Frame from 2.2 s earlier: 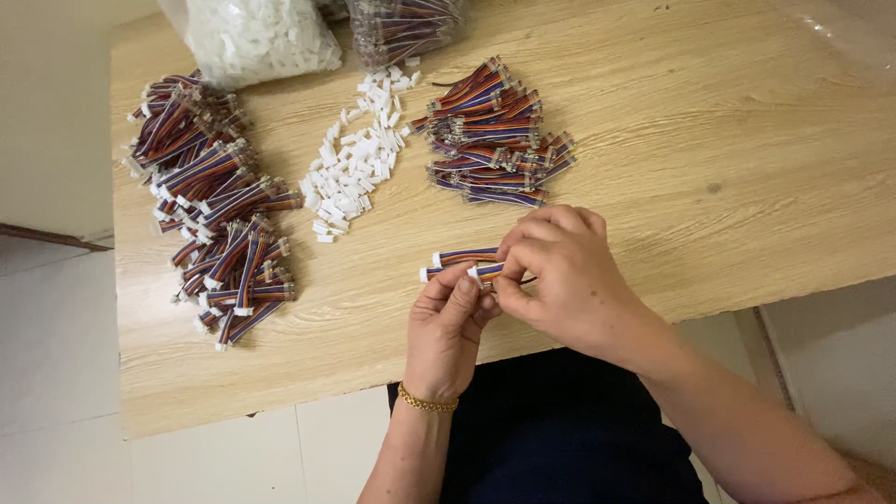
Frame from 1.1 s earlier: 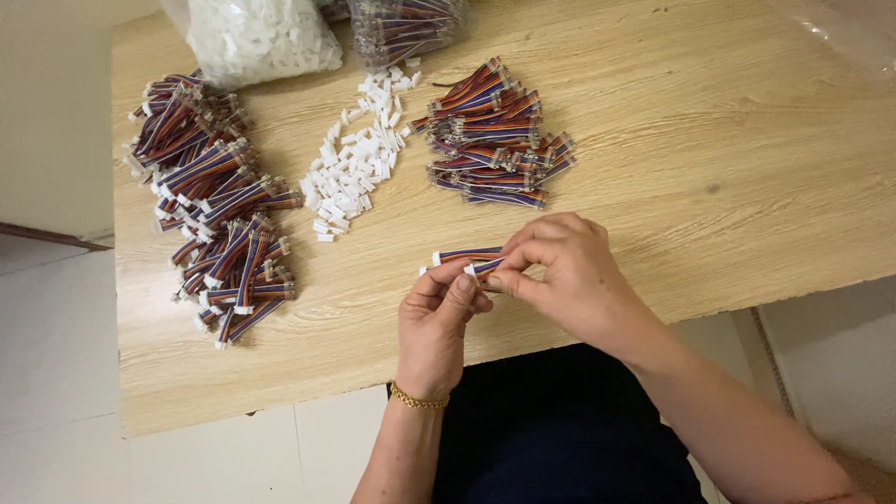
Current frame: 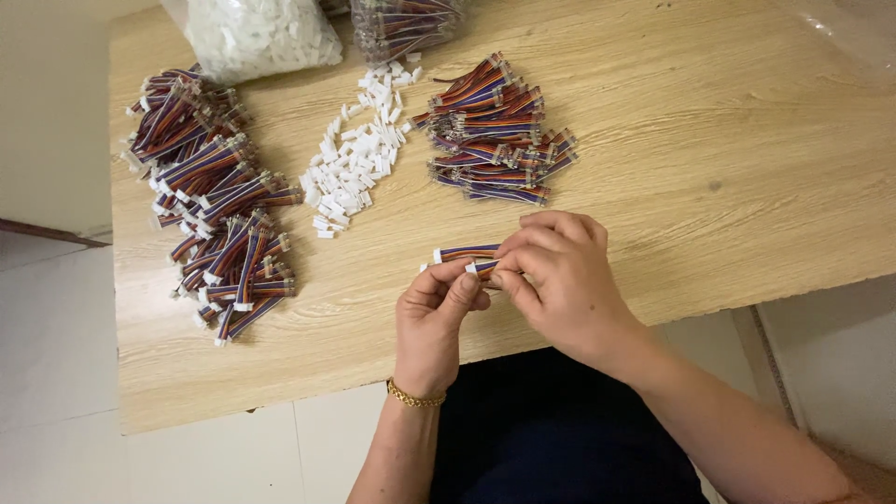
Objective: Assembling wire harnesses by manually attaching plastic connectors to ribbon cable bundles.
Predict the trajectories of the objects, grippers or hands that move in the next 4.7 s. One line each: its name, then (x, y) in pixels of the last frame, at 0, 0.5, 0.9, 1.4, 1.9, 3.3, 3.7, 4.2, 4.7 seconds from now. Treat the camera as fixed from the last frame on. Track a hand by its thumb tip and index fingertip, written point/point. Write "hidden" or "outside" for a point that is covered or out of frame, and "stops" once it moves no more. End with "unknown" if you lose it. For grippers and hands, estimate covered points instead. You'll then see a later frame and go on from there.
multicolored ribbon cable with white connector: (490, 267) (490, 269) (485, 252) (478, 248) stops
multicolored ribbon cable: hidden hidden hidden hidden (487, 127) (503, 273) stops
left hand: (471, 276)/(472, 260) (472, 277)/(473, 263) (442, 260)/(436, 243) (430, 260)/(426, 248) (434, 246)/(433, 228) (497, 286)/(504, 291) (500, 287)/(509, 295) (499, 283)/(507, 294) (488, 290)/(493, 292)
right hand: (498, 275)/(503, 281) (491, 273)/(501, 279) (545, 216)/(535, 213) (491, 161)/(500, 141) (508, 117)/(502, 105) (514, 240)/(490, 227) (508, 248)/(495, 243) (512, 239)/(494, 236) (530, 246)/(508, 223)

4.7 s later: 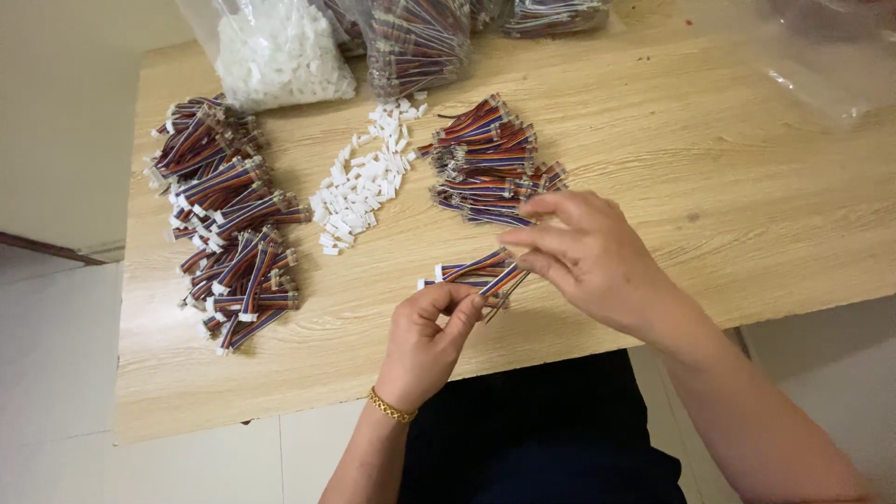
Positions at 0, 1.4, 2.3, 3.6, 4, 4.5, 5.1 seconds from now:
multicolored ribbon cable: (496, 284) (488, 303) (495, 284) (488, 290) (491, 292) stops
left hand: (482, 299)/(486, 301) (479, 309)/(481, 302) (402, 240)/(404, 222) (469, 306)/(473, 274) (475, 309)/(476, 277) (452, 296)/(465, 286) (452, 296)/(460, 286)
right hand: (520, 256)/(501, 236) (491, 307)/(512, 310) (487, 279)/(499, 289) (494, 296)/(495, 305) (493, 296)/(504, 310) (493, 308)/(499, 316) (497, 299)/(500, 313)

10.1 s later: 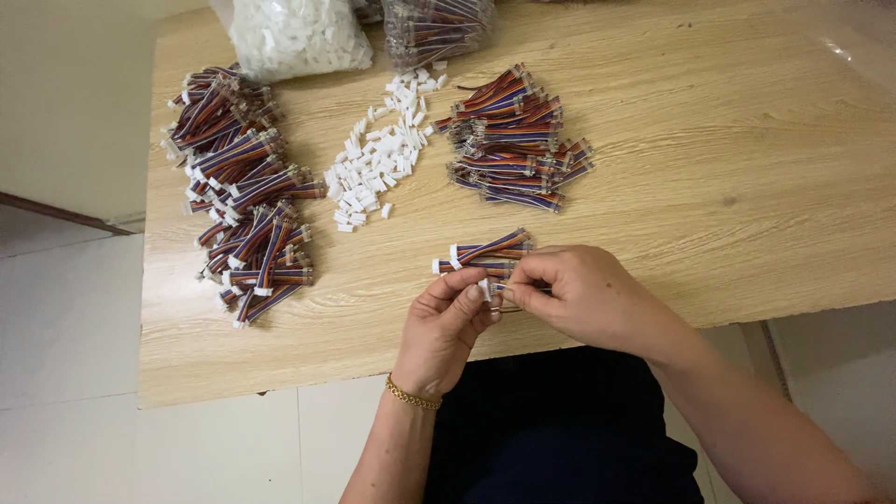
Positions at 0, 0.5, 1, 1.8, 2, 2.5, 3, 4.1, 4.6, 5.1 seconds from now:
right hand: (511, 293)/(527, 300) (512, 290)/(529, 299) (513, 290)/(529, 297) (511, 290)/(528, 301) (508, 288)/(529, 301) (510, 286)/(527, 295) (511, 282)/(526, 289) (510, 291)/(531, 297) (507, 291)/(525, 295) (507, 272)/(514, 277)

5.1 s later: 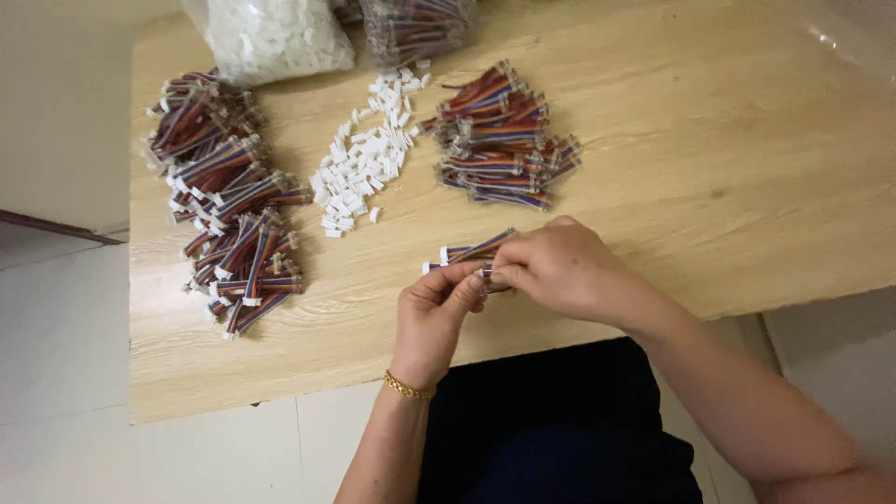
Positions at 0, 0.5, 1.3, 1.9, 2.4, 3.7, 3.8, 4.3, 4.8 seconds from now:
multicolored ribbon cable: (491, 274) (493, 250) (498, 248) (492, 261) (486, 270) (491, 277) stops
small white plastic connector: (480, 274) (451, 251) (459, 250) (472, 260) (468, 269) (470, 281) stops
left hand: (479, 277)/(481, 265) (458, 269)/(462, 264) (468, 267)/(468, 268) (477, 276)/(485, 276) (463, 275)/(465, 260) (464, 282)/(473, 271) stops
right hand: (496, 272)/(505, 277) (525, 259)/(530, 271) (504, 256)/(493, 239) (496, 278)/(507, 284) (491, 293)/(508, 295) (501, 292)/(520, 298) stops

